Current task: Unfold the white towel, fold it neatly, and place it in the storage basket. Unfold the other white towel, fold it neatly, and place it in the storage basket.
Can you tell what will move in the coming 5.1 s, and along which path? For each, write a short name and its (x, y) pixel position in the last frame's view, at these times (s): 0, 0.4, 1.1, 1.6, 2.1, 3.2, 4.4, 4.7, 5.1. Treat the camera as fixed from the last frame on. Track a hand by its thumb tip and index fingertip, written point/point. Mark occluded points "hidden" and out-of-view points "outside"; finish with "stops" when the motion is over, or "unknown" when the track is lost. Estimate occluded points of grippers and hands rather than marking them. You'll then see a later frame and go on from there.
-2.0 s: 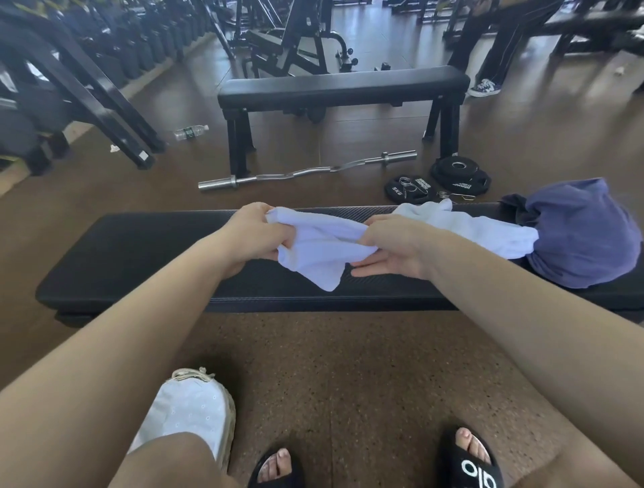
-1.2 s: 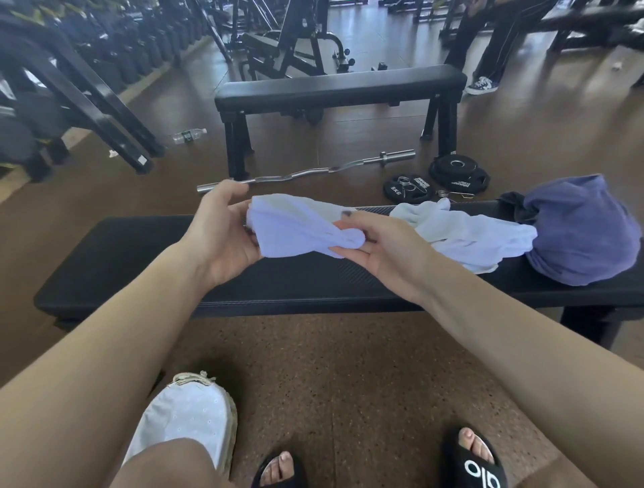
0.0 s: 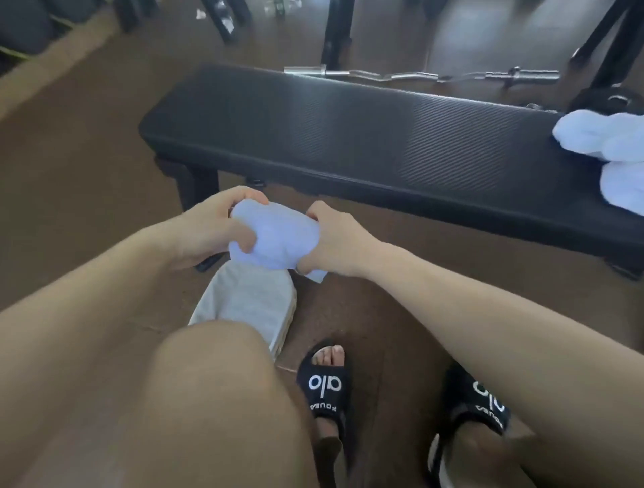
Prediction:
white towel: (276, 236) (247, 279) (247, 296) (259, 289) (262, 293) stops
white towel: (614, 153) (614, 153) (614, 153) (614, 153) (614, 153) outside (504, 152) (498, 152) (498, 166)
left hand: (250, 248)/(269, 218) (227, 288)/(239, 261) (227, 314)/(237, 296) (236, 294)/(253, 265) (320, 249)/(325, 239) (517, 166)/(542, 109) (470, 165)/(500, 123) (508, 152)/(489, 146) (431, 108)/(436, 117)
right hand: (301, 268)/(308, 227) (266, 296)/(271, 253) (266, 299)/(261, 273) (281, 295)/(274, 269) (335, 260)/(328, 251) (596, 122)/(591, 134) (567, 132)/(546, 122) (569, 119)/(549, 118) (553, 148)/(553, 153)

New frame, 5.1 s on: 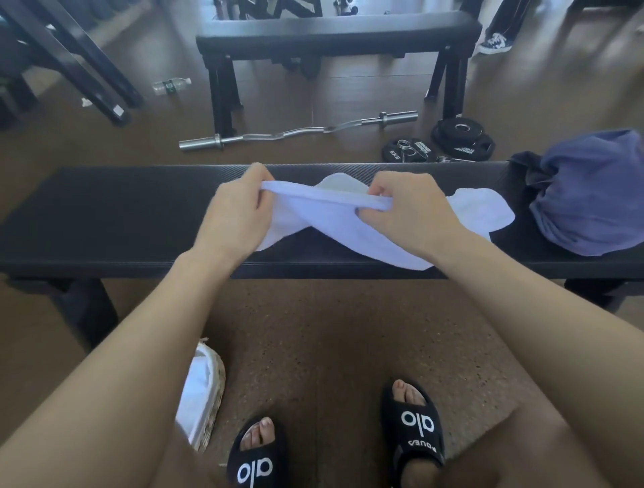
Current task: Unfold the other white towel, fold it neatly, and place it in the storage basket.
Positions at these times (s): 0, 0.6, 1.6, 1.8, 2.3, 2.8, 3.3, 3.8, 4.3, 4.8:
white towel: (347, 216) (305, 101) (301, 227) (300, 224) (303, 226) (298, 218) (292, 212) (299, 212) (292, 212) (277, 211)
left hand: (259, 187)/(268, 192) outside (188, 278)/(182, 271) (212, 241)/(199, 220) (237, 209)/(232, 188) (262, 191)/(255, 164) (320, 224)/(315, 193) (323, 226)/(316, 196) (328, 233)/(317, 199) (372, 247)/(352, 223)
right hand: (369, 203)/(373, 206) (416, 24)/(423, 24) (406, 268)/(405, 249) (362, 254)/(370, 240) (391, 187)/(394, 196) (375, 187)/(378, 168) (432, 167)/(443, 161) (447, 173)/(445, 155) (424, 196)/(439, 176) (389, 195)/(399, 158)

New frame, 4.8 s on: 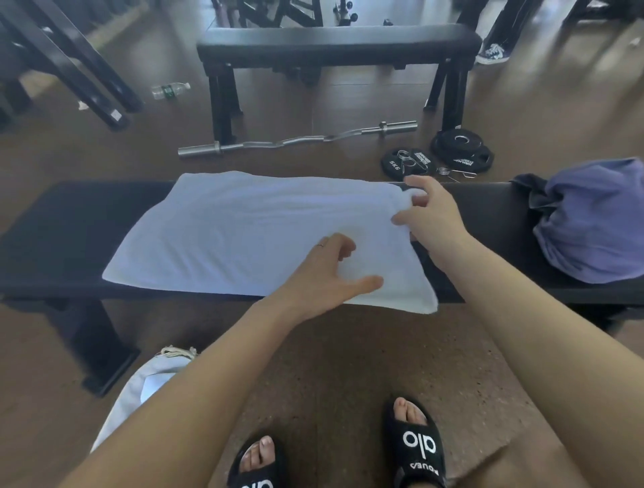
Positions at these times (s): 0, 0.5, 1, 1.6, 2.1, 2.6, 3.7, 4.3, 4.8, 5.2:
white towel: (282, 236) (243, 233) (225, 239) (211, 242) (207, 236) (213, 235) (241, 234) (237, 236) (231, 215) (208, 143)
left hand: (379, 277)/(358, 250) (304, 242)/(300, 245) (152, 226)/(137, 239) (123, 242)/(114, 255) (117, 259)/(113, 265) (124, 254)/(120, 265) (147, 274)/(150, 278) (138, 278)/(141, 268) (135, 224)/(141, 219) (31, 59)/(21, 40)
right hand: (395, 222)/(404, 183) (335, 207)/(355, 176) (198, 171)/(210, 154) (155, 179)/(162, 160) (266, 209)/(284, 181) (273, 253)/(294, 226) (321, 261)/(344, 228) (329, 255)/(323, 254) (329, 194)/(333, 198) (316, 39)/(316, 28)

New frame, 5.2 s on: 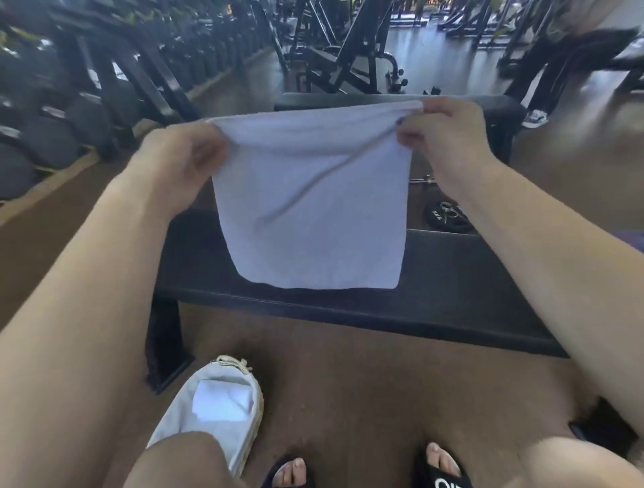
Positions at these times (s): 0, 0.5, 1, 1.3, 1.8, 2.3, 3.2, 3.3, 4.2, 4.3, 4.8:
white towel: (315, 193) (321, 141) (348, 211) (345, 173) (362, 255) (359, 270) (356, 259) (357, 258) (360, 257) (358, 256) (348, 262)
left hand: (223, 137)/(225, 129) (229, 82)/(230, 97) (251, 120)/(244, 148) (257, 92)/(262, 119) (282, 252)/(267, 274) (278, 258)/(261, 280) (297, 222)/(291, 239) (298, 221)/(292, 239) (346, 260)/(345, 236) (376, 278)/(375, 251) (385, 289)/(376, 289)
right hand: (400, 130)/(400, 122) (429, 89)/(430, 93) (435, 122)/(446, 130) (443, 105)/(447, 115) (445, 256)/(447, 269) (435, 262)/(440, 275) (424, 232)/(424, 240) (425, 232)/(425, 241) (415, 257)/(419, 238) (412, 252)/(422, 230) (401, 269)/(403, 254)

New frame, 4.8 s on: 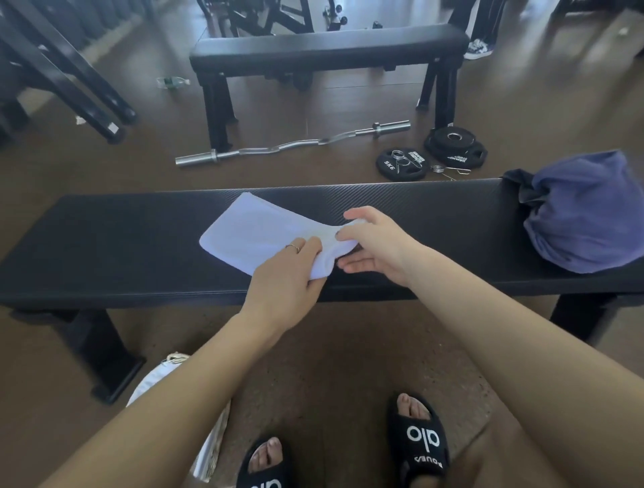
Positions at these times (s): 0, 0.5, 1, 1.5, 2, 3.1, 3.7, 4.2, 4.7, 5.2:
white towel: (277, 236) (273, 253) (266, 260) (266, 257) (262, 250) (254, 241) (252, 238) (244, 239) (241, 238) (245, 233)
left hand: (324, 261)/(314, 262) (288, 287)/(285, 298) (270, 290)/(274, 312) (272, 282)/(268, 277) (298, 314)/(284, 294) (227, 259)/(232, 232) (244, 293)/(251, 253) (219, 252)/(217, 243) (205, 237)/(210, 213) (225, 229)/(229, 228)
right hand: (339, 236)/(341, 218) (359, 286)/(329, 258) (320, 254)/(335, 264) (319, 251)/(331, 254) (323, 246)/(319, 240) (292, 233)/(296, 224) (310, 260)/(284, 237) (284, 229)/(284, 225) (275, 213)/(286, 220) (266, 211)/(286, 212)

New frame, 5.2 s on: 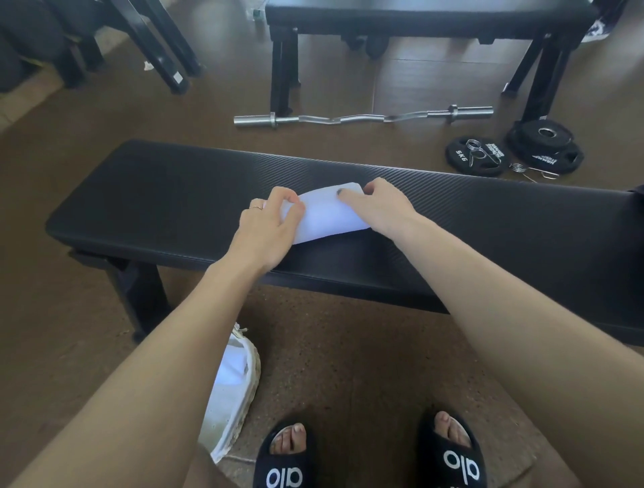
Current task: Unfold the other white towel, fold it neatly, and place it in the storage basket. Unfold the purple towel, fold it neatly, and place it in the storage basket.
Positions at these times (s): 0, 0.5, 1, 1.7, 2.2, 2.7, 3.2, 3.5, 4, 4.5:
white towel: (324, 212) (310, 251) (230, 340) (193, 396) (197, 397) (193, 407) (193, 407) hidden hidden hidden
left hand: (297, 203)/(301, 202) (280, 232)/(267, 230) (216, 306)/(206, 298) (186, 389)/(177, 380) (193, 380)/(188, 372) (196, 354)/(198, 341) (328, 283)/(335, 284) (438, 293)/(453, 275) (467, 279)/(477, 258) (577, 266)/(580, 208)
right hand: (345, 190)/(363, 193) (338, 236)/(346, 229) (279, 322)/(288, 294) (219, 384)/(221, 372) (224, 400)/(221, 399) (227, 378)/(219, 360) (414, 271)/(407, 257) (573, 269)/(578, 238) outside outside

